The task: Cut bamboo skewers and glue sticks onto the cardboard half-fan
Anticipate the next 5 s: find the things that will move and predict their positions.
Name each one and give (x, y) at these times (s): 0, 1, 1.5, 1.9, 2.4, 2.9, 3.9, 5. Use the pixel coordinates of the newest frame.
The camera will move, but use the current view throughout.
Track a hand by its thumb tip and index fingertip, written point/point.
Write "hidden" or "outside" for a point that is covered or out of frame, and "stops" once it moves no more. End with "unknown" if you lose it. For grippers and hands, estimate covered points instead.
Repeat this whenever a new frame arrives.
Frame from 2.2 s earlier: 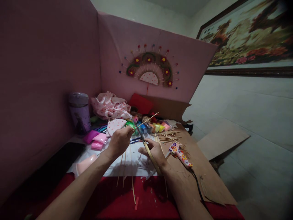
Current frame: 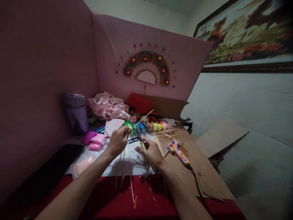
bamboo skewer: (136, 125) (136, 125) (136, 125) (136, 125) (136, 125) (136, 125) (127, 121) (142, 137)
left hand: (129, 131)/(128, 137) (130, 131)/(129, 137) (130, 131)/(129, 137) (130, 130)/(129, 137) (130, 130)/(128, 137) (130, 131)/(128, 136) (125, 126)/(124, 132) (139, 139)/(134, 145)
right hand: (135, 148)/(137, 143) (134, 150)/(138, 145) (134, 150)/(138, 145) (134, 150)/(138, 145) (134, 150)/(137, 144) (134, 150)/(137, 145) (145, 148)/(143, 138) (146, 138)/(144, 134)

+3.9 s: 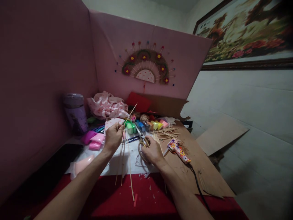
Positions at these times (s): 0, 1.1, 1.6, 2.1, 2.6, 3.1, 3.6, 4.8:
bamboo skewer: (126, 120) (141, 136) (140, 138) (140, 139) (141, 140) (141, 141) (140, 142) (131, 140)
left hand: (124, 126)/(123, 132) (138, 139)/(134, 144) (138, 139)/(135, 143) (138, 140)/(135, 144) (139, 141)/(135, 146) (139, 142)/(135, 147) (137, 143)/(135, 148) (136, 147)/(128, 150)
right hand: (144, 148)/(143, 137) (146, 137)/(143, 133) (145, 140)/(143, 136) (143, 140)/(142, 140) (146, 142)/(144, 144) (146, 143)/(145, 146) (144, 145)/(143, 147) (141, 145)/(141, 148)

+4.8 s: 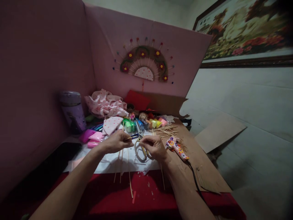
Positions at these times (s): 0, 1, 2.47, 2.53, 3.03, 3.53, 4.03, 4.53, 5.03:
bamboo skewer: (130, 138) (124, 130) (134, 150) (137, 153) (157, 136) hidden hidden hidden hidden
bamboo skewer: (118, 162) (118, 162) (118, 162) (118, 162) (118, 162) (118, 162) (118, 162) (117, 155) (115, 140)
short bamboo skewer piece: (143, 142) (154, 133) hidden hidden hidden hidden hidden hidden hidden
left hand: (135, 145)/(127, 148) (128, 127)/(125, 133) (135, 129)/(135, 134) (134, 127)/(133, 134) (130, 125)/(127, 130) (126, 122)/(126, 130) (119, 126)/(118, 125) (124, 136)/(120, 141) (120, 132)/(119, 133)
right hand: (140, 142)/(140, 146) (153, 136)/(149, 133) (132, 146)/(136, 152) (135, 143)/(139, 149) (160, 129)/(160, 132) unknown

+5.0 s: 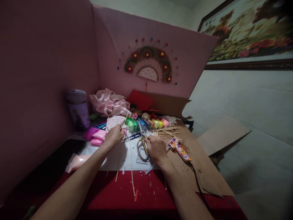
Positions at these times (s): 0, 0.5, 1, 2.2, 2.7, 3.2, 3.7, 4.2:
bamboo skewer: (119, 138) (119, 128) (117, 123) (129, 134) (130, 134) (134, 135) (138, 134) (125, 122)
left hand: (123, 130)/(122, 131) (121, 118)/(120, 123) (121, 115)/(120, 121) (131, 120)/(129, 128) (131, 121)/(130, 128) (137, 125)/(134, 132) (136, 125)/(133, 131) (124, 115)/(119, 122)
right hand: (146, 139)/(147, 141) (144, 145)/(145, 136) (146, 143)/(145, 136) (143, 146)/(144, 137) (141, 146)/(143, 138) (140, 147)/(144, 135) (141, 147)/(144, 136) (145, 141)/(145, 134)

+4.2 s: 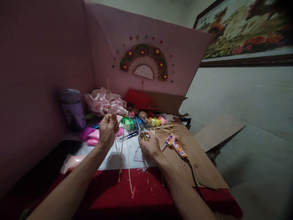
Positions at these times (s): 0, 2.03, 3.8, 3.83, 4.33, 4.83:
gold-handled scissors: (142, 134) (156, 127) (154, 128) (153, 128) (152, 129) (145, 132)
bamboo skewer: (112, 119) (149, 121) (146, 128) (145, 128) (146, 127) (125, 113)
left hand: (118, 114)/(114, 121) (153, 141)/(148, 146) (144, 128)/(144, 132) (144, 128)/(145, 132) (147, 127)/(149, 130) (127, 112)/(129, 118)
right hand: (142, 139)/(142, 133) (145, 131)/(151, 122) (144, 132)/(150, 126) (144, 132)/(150, 126) (143, 132)/(149, 127) (138, 136)/(140, 129)

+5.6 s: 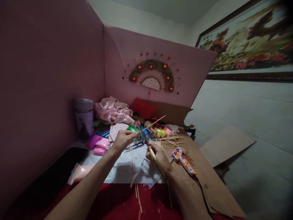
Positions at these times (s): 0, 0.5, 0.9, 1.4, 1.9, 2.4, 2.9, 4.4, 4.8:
left hand: (142, 132)/(140, 139) (142, 134)/(139, 140) (141, 133)/(139, 140) (141, 134)/(139, 141) (141, 134)/(139, 142) (141, 134)/(139, 142) (139, 133)/(138, 140) (137, 134)/(136, 139) (134, 135)/(134, 140)
right hand: (143, 154)/(143, 144) (143, 154)/(143, 145) (143, 153)/(143, 145) (143, 152)/(143, 145) (143, 153)/(143, 145) (143, 153)/(144, 148) (142, 154)/(144, 151) (142, 153)/(143, 148) (141, 153)/(143, 147)

